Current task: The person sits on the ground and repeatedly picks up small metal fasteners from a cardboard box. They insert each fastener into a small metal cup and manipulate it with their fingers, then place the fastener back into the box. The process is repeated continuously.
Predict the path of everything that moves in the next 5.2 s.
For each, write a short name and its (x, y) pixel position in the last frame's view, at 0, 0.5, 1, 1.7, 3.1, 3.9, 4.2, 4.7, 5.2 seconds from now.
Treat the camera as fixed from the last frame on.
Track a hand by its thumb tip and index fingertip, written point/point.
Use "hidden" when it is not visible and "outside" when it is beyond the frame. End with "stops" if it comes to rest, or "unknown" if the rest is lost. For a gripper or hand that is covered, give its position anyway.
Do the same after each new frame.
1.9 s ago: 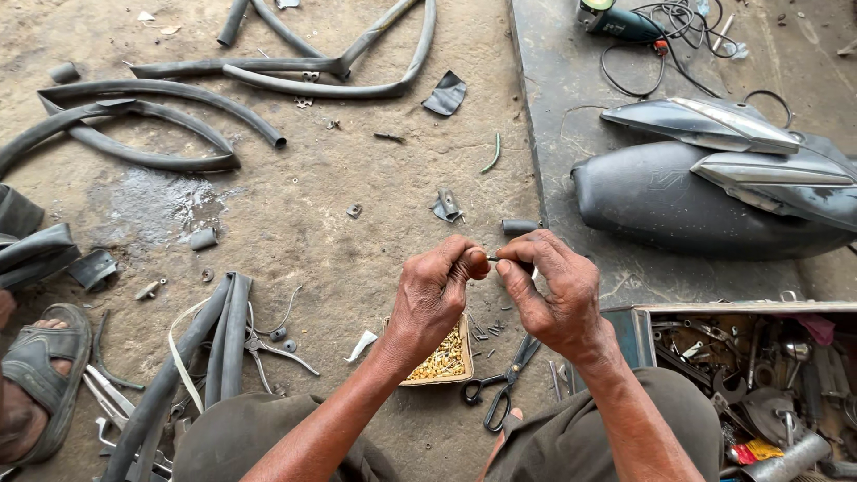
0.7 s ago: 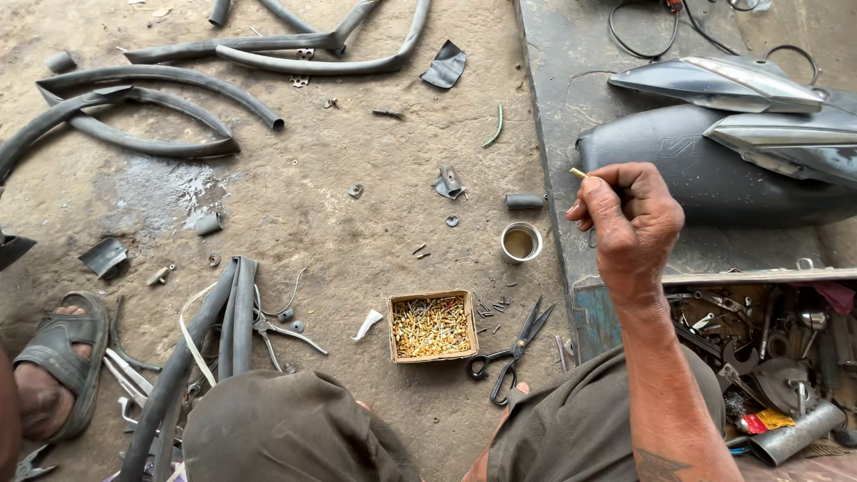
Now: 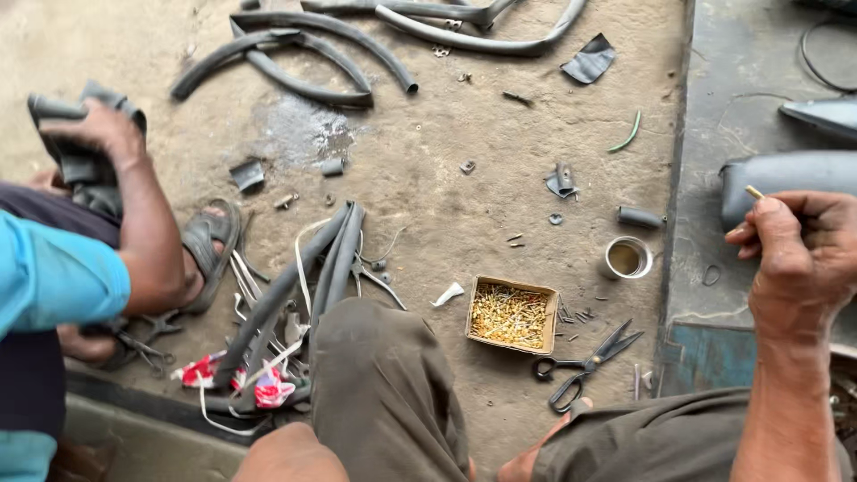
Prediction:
small brass valve pin with black rubber sleeve: (754, 193) (723, 201) (628, 226) (597, 236) hidden (608, 238) (602, 246) hidden hidden
left hand: (138, 156)/(108, 145) (145, 178)/(113, 167) (473, 352)/(440, 292) (589, 240)/(589, 232) (589, 234)/(593, 249) (600, 229)/(596, 243) (592, 234)/(584, 249) (597, 247)/(581, 257) (593, 249)/(582, 251)
right hand: (763, 195)/(758, 210) (743, 208)/(736, 213) (647, 236)/(638, 233) (617, 243)/(612, 238) (602, 239)/(602, 242) (618, 239)/(614, 240) (612, 252)/(614, 246) (608, 256)/(611, 256) (608, 251)/(606, 258)

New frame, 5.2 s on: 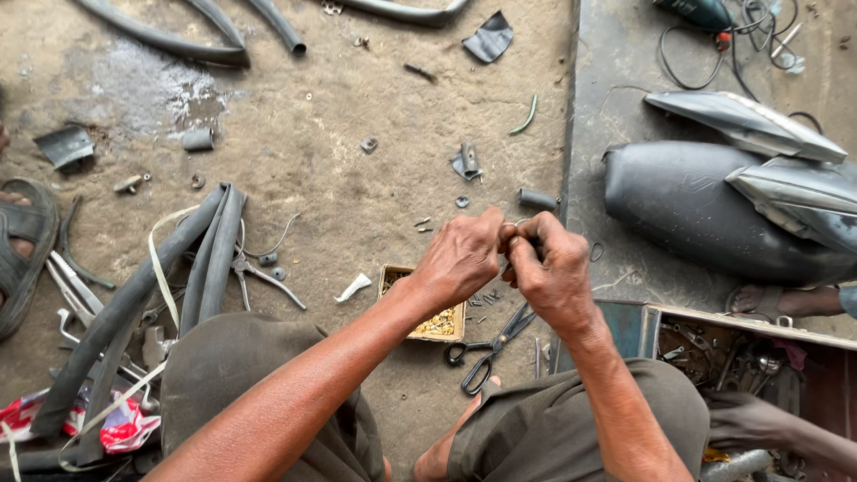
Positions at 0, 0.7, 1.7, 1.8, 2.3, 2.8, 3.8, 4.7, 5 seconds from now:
small brass valve pin with black rubber sleeve: hidden (503, 189) (511, 228) (511, 230) (516, 236) (516, 236) (518, 224) (514, 234) (510, 232)
left hand: (500, 234)/(490, 236) (490, 191)/(504, 196) (500, 230)/(506, 227) (500, 233)/(504, 231) (508, 238)/(518, 246) (508, 241)/(520, 245) (510, 223)/(520, 234) (513, 235)/(516, 251) (508, 230)/(512, 248)
right hand: (514, 236)/(513, 243) (526, 208)/(518, 192) (521, 235)/(522, 224) (521, 235)/(522, 229) (531, 239)/(527, 235) (525, 241)/(524, 233) (537, 220)/(528, 221) (531, 229)/(524, 235) (526, 233)/(520, 238)

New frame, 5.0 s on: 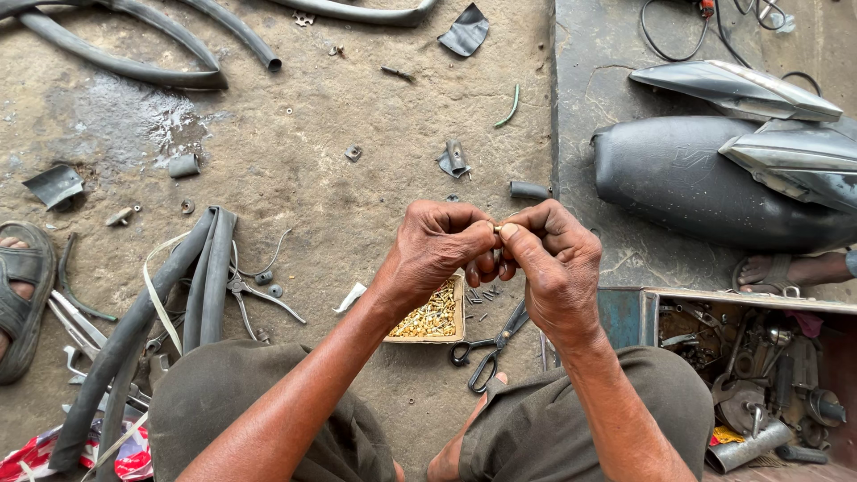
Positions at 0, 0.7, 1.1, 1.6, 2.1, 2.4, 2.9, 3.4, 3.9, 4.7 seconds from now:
small brass valve pin with black rubber sleeve: (497, 229) (498, 201) (497, 205) (495, 221) (489, 233) hidden hidden hidden hidden hidden
left hand: (494, 227)/(500, 245) (473, 199)/(481, 184) (484, 216)/(485, 195) (486, 221)/(485, 215) (486, 236)/(486, 236) (484, 250)/(482, 233) (485, 207)/(481, 178) (463, 179)/(445, 140) (484, 158)/(468, 126) (471, 195)/(463, 191)
right hand: (513, 229)/(508, 234) (528, 202)/(517, 212) (522, 205)/(512, 217) (509, 218)/(503, 226) (499, 229)/(497, 239) (502, 226)/(501, 238) (483, 205)/(480, 203) (442, 212)/(446, 209) (420, 293)/(433, 282) (438, 294)/(438, 289)

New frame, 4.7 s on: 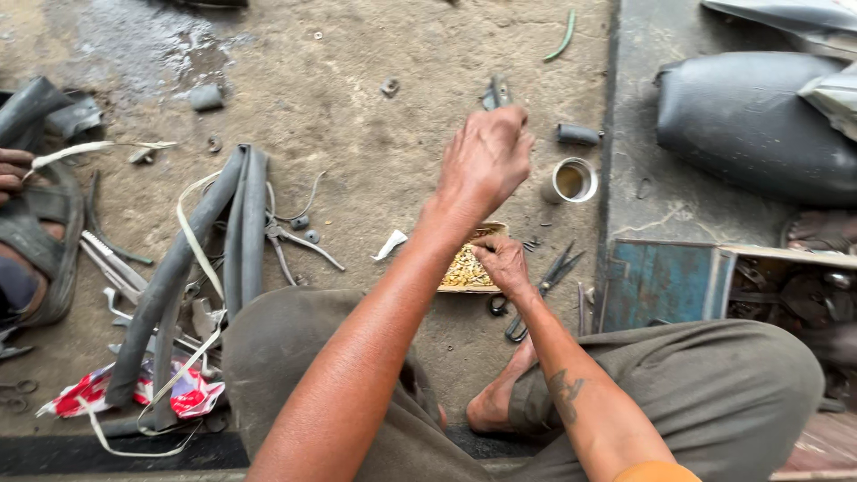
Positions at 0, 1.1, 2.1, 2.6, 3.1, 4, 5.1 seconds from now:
small brass valve pin: hidden hidden (519, 172) (512, 185) (519, 168) (573, 113) (583, 93)
left hand: (525, 139)/(515, 135) (536, 171)/(527, 166) (516, 173)/(519, 163) (514, 185)/(515, 177) (518, 166)/(521, 162) (561, 112)/(569, 119) (574, 102)/(580, 88)
right hand: (470, 243)/(468, 238) (516, 207)/(516, 206) (555, 219)/(560, 216) (553, 192)/(553, 190) (570, 183)/(564, 178) (610, 118)/(607, 92) (628, 116)/(628, 88)

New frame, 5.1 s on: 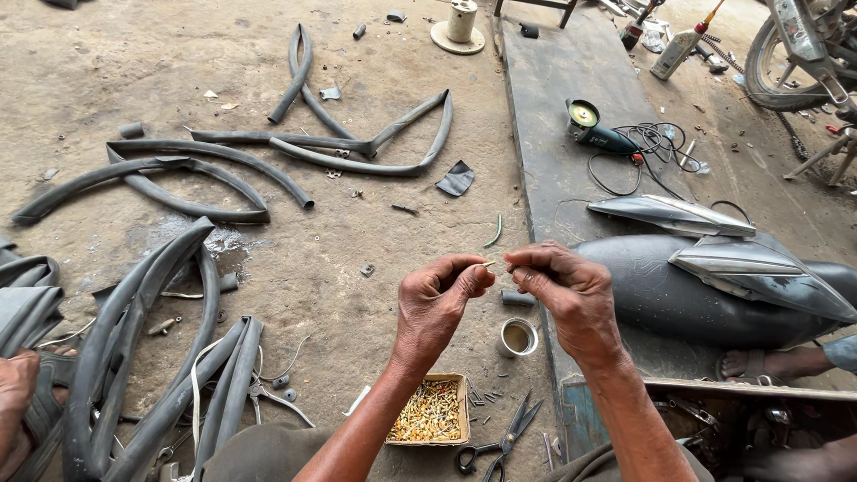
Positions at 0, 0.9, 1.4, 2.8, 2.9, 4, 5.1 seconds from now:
small brass valve pin: (487, 264) (497, 277) (496, 279) stops
left hand: (481, 269)/(487, 261) (487, 284)/(492, 274) (486, 284)/(491, 276) (488, 288)/(488, 269) (488, 290)/(487, 276) (484, 289)/(489, 287) (490, 281)/(495, 284)
right hand: (520, 277)/(514, 259) (516, 280)/(508, 281) (514, 283)/(506, 281) (512, 283)/(504, 283) (512, 284)/(506, 283) (528, 287)/(518, 279) (516, 285)/(507, 282)

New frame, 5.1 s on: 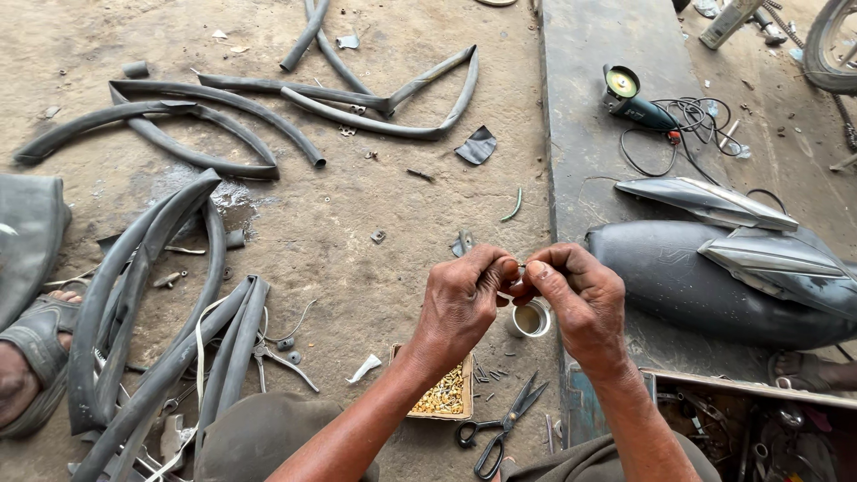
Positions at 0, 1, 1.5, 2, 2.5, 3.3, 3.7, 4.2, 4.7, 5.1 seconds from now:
small brass valve pin: (520, 265) (510, 268) (506, 264) (503, 261) (508, 271) (505, 264) (503, 261) (502, 269) (507, 275) (504, 302)
small black rubber sleeve: (525, 265) (515, 268) (511, 264) (507, 261) hidden hidden hidden hidden hidden hidden
left hand: (510, 262)/(515, 266) (499, 267)/(502, 271) (499, 278)/(499, 284) (493, 254)/(495, 271) (495, 267)/(502, 277) (481, 269)/(480, 280) (498, 263)/(497, 260) (493, 262)/(501, 268) (504, 266)/(505, 278) (496, 300)/(497, 304)
right hand: (537, 269)/(527, 264) (527, 271)/(518, 269) (515, 282)/(510, 285) (518, 267)/(510, 264) (517, 270)/(512, 274) (490, 273)/(488, 277) (515, 259)/(512, 269) (513, 265)/(507, 266) (518, 281)/(519, 272) (511, 309)/(512, 304)

